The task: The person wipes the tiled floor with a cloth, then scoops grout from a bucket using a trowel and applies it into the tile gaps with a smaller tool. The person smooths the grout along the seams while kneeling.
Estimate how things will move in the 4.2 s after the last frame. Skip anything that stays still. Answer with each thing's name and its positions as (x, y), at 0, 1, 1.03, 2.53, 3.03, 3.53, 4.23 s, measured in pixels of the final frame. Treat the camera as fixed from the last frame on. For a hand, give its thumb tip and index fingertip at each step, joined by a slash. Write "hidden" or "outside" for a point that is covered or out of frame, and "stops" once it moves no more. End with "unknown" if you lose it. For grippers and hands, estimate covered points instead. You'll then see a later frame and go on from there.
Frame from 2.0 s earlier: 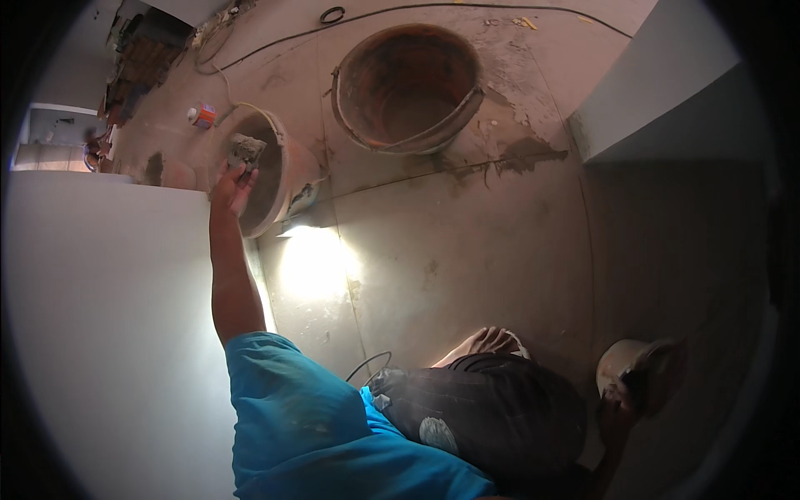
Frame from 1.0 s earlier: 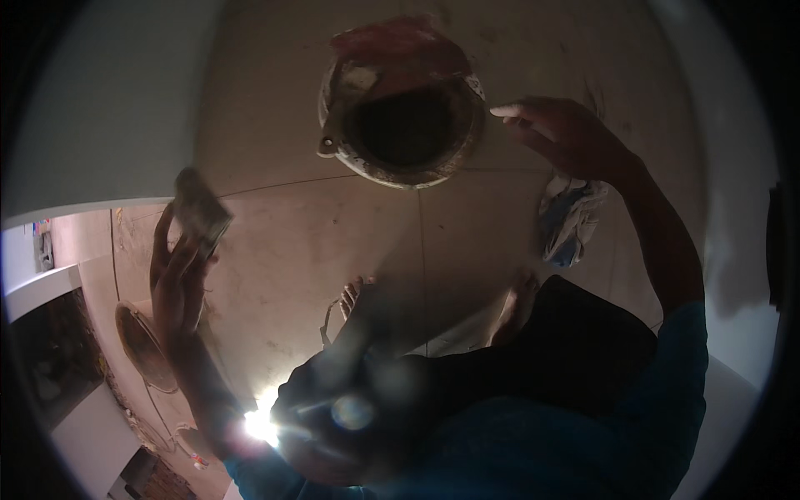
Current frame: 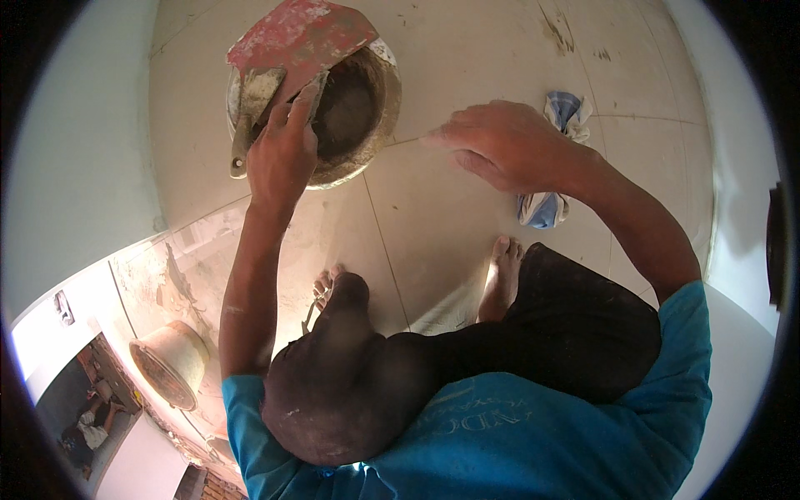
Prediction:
small square grout spreader: (315, 95) (184, 176) (184, 177) (252, 76) (242, 96) (267, 115) (296, 148)
putty-knife trowel with handle: (251, 112) (241, 142) (236, 141) (270, 50) (306, 78) (314, 129) (330, 148)
left hand: (304, 129)/(306, 91) (184, 198)/(153, 182) (184, 197)/(153, 182) (241, 110)/(225, 83) (237, 118)/(209, 103) (257, 133)/(242, 127) (283, 161)/(277, 145)
right hand: (463, 151)/(445, 134) (251, 153)/(240, 141) (250, 146)/(240, 134) (279, 2)/outside (316, 80)/(314, 39) (351, 177)/(336, 148) (360, 181)/(355, 152)

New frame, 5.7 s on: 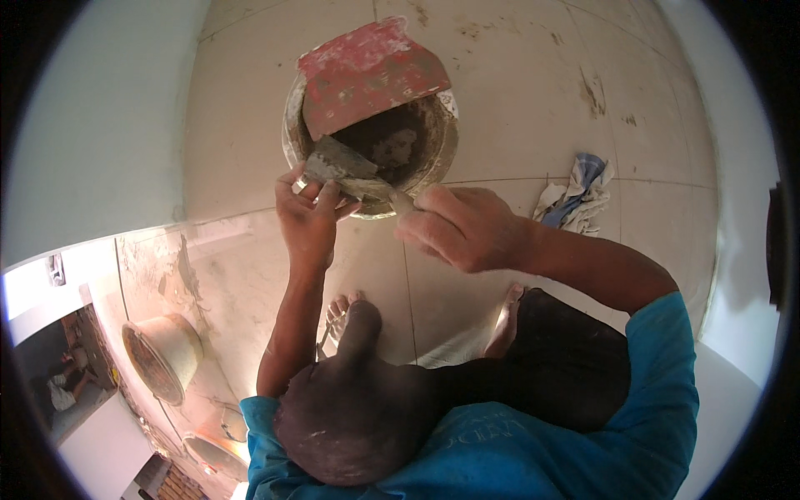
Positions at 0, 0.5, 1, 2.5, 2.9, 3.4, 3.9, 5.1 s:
small square grout spreader: (339, 164) (341, 162) (333, 174) (277, 171) (260, 77) (301, 39) (167, 173) (226, 229)
putty-knife trowel with handle: (388, 196) (384, 197) (412, 139) (406, 141) (406, 140) (423, 147) (401, 136) (390, 104)
wide red plastic scraper: (370, 75) (370, 75) (370, 75) (370, 75) (370, 75) (369, 82) (212, 144) (273, 207)
left hand: (331, 182)/(308, 169) (338, 181)/(312, 169) (328, 192)/(299, 185) (254, 186)/(262, 162) (245, 92)/(250, 70) (314, 44)/(300, 15) (185, 183)/(172, 171) (225, 245)/(212, 232)
right hand: (420, 231)/(414, 213) (407, 225)/(405, 213) (433, 147)/(446, 130) (419, 143)/(422, 126) (418, 142)/(427, 124) (440, 151)/(458, 138) (408, 129)/(420, 116) (385, 108)/(395, 96)

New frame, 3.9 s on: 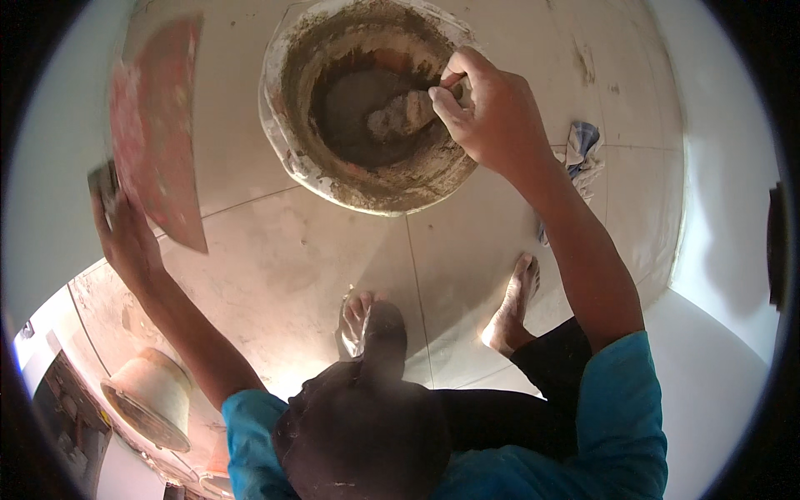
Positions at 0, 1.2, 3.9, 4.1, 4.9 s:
small square grout spreader: (104, 184) (189, 239) (219, 462) (212, 476) (246, 156)
putty-knife trowel with handle: (434, 105) (410, 63) hidden hidden (534, 8)
wide red plastic scraper: (159, 131) (241, 202) stops
left hand: (128, 191)/(110, 178) (192, 260)/(172, 245) (229, 469)/(226, 466) (217, 483)/(209, 476) (205, 191)/(210, 156)
right hand: (445, 98)/(460, 83) (405, 68)/(416, 53) unknown

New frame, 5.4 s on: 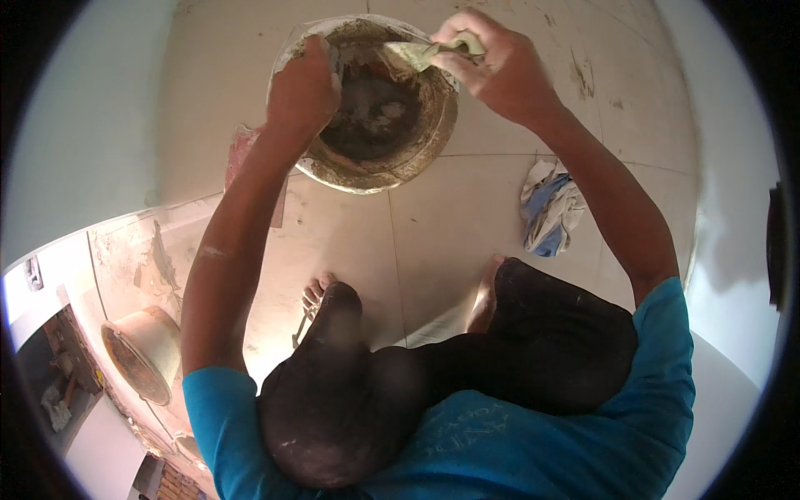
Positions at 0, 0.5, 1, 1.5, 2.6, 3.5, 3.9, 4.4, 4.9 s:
small square grout spreader: (332, 62) (317, 85) (332, 105) (306, 81) (306, 69) (317, 74) (305, 93) (311, 91) (306, 98)
putty-knife trowel with handle: (428, 54) (379, 90) (371, 104) (405, 89) (371, 99) (373, 138) (403, 138) (376, 150) (427, 127)
left hand: (329, 78)/(312, 54) (306, 83)/(286, 66) (319, 98)/(311, 82) (293, 85)/(282, 68) (299, 89)/(287, 66) (302, 112)/(296, 77) (280, 103)/(298, 93) (286, 106)/(301, 95) (281, 111)/(296, 98)
right hand: (445, 53)/(449, 41) (410, 126)/(410, 102) (392, 129)/(388, 114) (400, 101)/(405, 87) (387, 118)/(367, 104) (398, 163)/(380, 153) (412, 125)/(416, 123) (389, 159)/(379, 150) (433, 136)/(436, 125)

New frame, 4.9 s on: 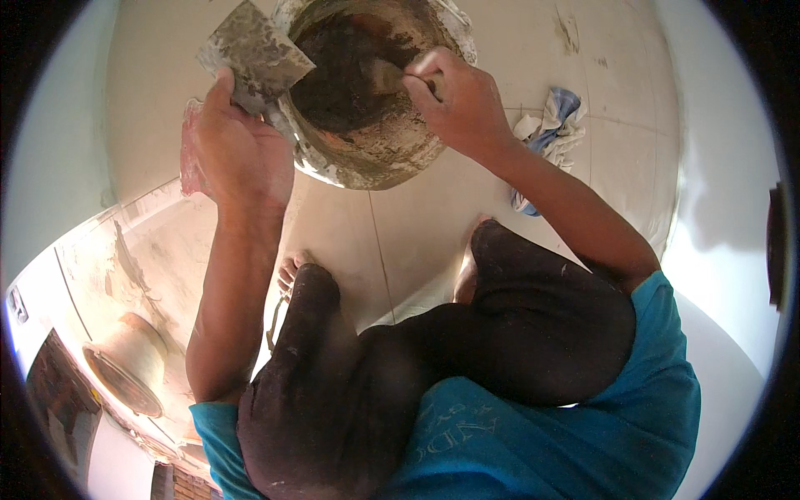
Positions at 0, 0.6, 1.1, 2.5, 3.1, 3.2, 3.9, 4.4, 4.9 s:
small square grout spreader: (256, 56) (258, 80) (261, 70) (265, 59) (266, 57) (269, 55) (231, 52) (228, 35) outside
putty-knife trowel with handle: (402, 79) (362, 105) (342, 114) (339, 93) (367, 87) (365, 106) (376, 67) outside (239, 13)
left hand: (227, 75)/(244, 57) (229, 101)/(247, 70) (224, 86)/(248, 60) (230, 78)/(254, 51) (233, 71)/(259, 47) (233, 69)/(259, 45) (203, 67)/(224, 51) (214, 50)/(216, 35) (247, 29)/(275, 24)
right hand: (410, 89)/(413, 77) (366, 112)/(376, 110) (361, 134)/(361, 120) (370, 131)/(359, 116) (380, 126)/(367, 106) (380, 129)/(368, 110) (423, 53)/(404, 51) (311, 64)/(308, 36) (321, 55)/(322, 69)

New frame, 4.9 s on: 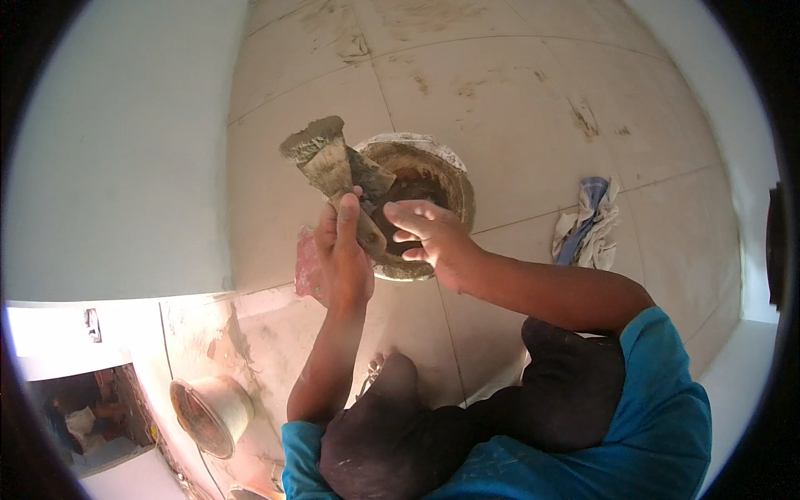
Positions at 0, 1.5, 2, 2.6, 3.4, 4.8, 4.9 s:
small square grout spreader: (369, 176) (409, 175) (363, 194) (393, 169) (640, 343) (642, 390) (639, 370)
putty-knife trowel with handle: (338, 185) (328, 213) (317, 241) (330, 207) (556, 124) (608, 172) (613, 177)
left hand: (344, 197)/(359, 190) (325, 229)/(317, 208) (309, 253)/(347, 236) (318, 213)/(348, 220) (554, 165)/(543, 154) (593, 207)/(593, 188) (597, 215)/(595, 196)
right hand: (387, 210)/(393, 214) (424, 154)/(402, 152) (375, 175)/(359, 171) (418, 150)/(387, 140) (648, 346)/(640, 339) (636, 390)/(642, 387) (632, 378)/(640, 374)

